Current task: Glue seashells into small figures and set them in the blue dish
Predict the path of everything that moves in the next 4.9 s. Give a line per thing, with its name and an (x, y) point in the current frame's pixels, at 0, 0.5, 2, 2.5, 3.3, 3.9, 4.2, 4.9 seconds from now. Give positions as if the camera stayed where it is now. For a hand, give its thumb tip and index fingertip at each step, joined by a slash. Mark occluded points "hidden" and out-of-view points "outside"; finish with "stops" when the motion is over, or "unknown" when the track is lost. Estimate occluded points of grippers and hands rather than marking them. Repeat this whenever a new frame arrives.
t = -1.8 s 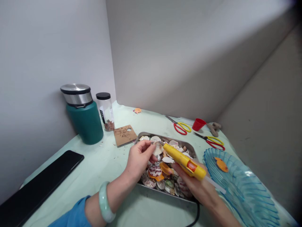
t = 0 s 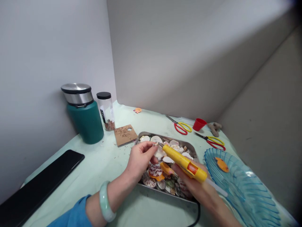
yellow hot glue gun: (185, 163) (184, 163) (189, 159) (188, 159) (192, 161) (194, 158) stops
white scallop shell piece: (159, 153) (159, 153) (159, 151) (157, 149) (168, 163) (171, 165) stops
left hand: (159, 146)/(159, 147) (159, 146)/(158, 147) (156, 146)/(156, 146) (155, 145)/(155, 145) (170, 156)/(164, 158) (172, 160)/(166, 160) (173, 159)/(168, 160) (169, 156)/(168, 160)
right hand: (173, 165)/(175, 169) (173, 165)/(174, 167) (177, 165)/(175, 162) (176, 166)/(174, 161) (177, 162)/(178, 163) (179, 161)/(179, 161) (180, 162)/(179, 162) unknown

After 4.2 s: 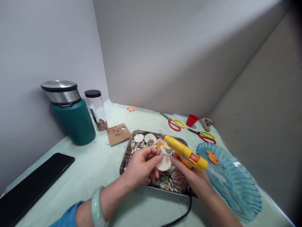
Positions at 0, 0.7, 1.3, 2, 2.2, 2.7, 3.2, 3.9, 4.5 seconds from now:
yellow hot glue gun: (186, 153) (186, 153) (185, 154) (185, 155) (182, 156) (180, 157) (181, 157) (179, 159) (178, 159)
white scallop shell piece: (164, 163) (163, 163) (163, 165) (156, 149) (154, 149) (151, 147) (151, 146) (154, 151) (154, 153)
left hand: (166, 156)/(162, 156) (162, 153)/(162, 157) (163, 155)/(163, 160) (156, 148)/(156, 148) (154, 146)/(153, 147) (151, 141)/(151, 145) (151, 142)/(150, 147) (155, 144)/(154, 153) (155, 145)/(155, 153)

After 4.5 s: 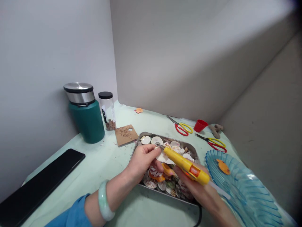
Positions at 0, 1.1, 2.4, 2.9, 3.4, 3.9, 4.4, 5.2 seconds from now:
white scallop shell piece: (162, 156) (162, 156) (159, 149) (160, 155) (160, 155) (162, 156) (161, 153) (158, 149)
left hand: (164, 149)/(163, 156) (162, 148)/(163, 157) (159, 144)/(158, 151) (161, 146)/(161, 155) (162, 146)/(161, 155) (163, 149)/(163, 157) (161, 147)/(160, 155) (157, 145)/(158, 150)

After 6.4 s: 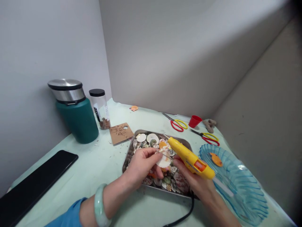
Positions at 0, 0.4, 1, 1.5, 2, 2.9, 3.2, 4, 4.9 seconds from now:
left hand: (165, 154)/(165, 162) (166, 154)/(164, 165) (170, 157)/(168, 157) (169, 160)/(168, 162) (166, 158)/(167, 160) (168, 161)/(165, 155) (168, 157)/(165, 156) (164, 152)/(163, 158) (167, 151)/(164, 157)

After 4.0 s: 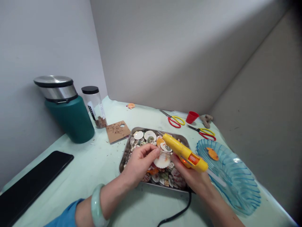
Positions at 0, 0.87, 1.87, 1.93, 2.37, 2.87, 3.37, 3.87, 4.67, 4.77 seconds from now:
white scallop shell piece: (162, 160) (162, 160) (161, 164) (161, 164) (162, 165) (162, 165) stops
left hand: (161, 149)/(160, 155) (164, 148)/(162, 154) (164, 152)/(164, 158) (164, 152)/(164, 158) (166, 154)/(165, 159) (164, 154)/(163, 160) (161, 155)/(162, 159) (162, 156)/(162, 158) (162, 161)/(162, 160) (163, 160)/(162, 161)

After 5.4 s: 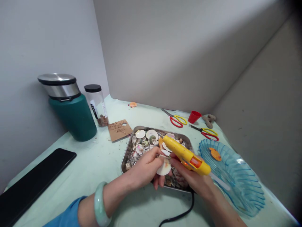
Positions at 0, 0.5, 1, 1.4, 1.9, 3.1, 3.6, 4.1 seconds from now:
yellow hot glue gun: (187, 156) (188, 151) (168, 156) (164, 164) stops
white scallop shell piece: (164, 166) (157, 156) (150, 149) (157, 152) (162, 151) (163, 159) stops
left hand: (166, 159)/(165, 161) (157, 144)/(156, 152) (150, 139)/(150, 144) (158, 141)/(159, 150) (163, 148)/(161, 147) (164, 151)/(165, 155) (164, 151)/(165, 151) (162, 149)/(164, 150)
right hand: (172, 158)/(172, 158) (174, 154)/(174, 152) (174, 165)/(170, 156) (170, 157)/(170, 151) (170, 154)/(167, 155) (171, 155)/(170, 159) (174, 153)/(170, 153) (171, 154)/(170, 154)

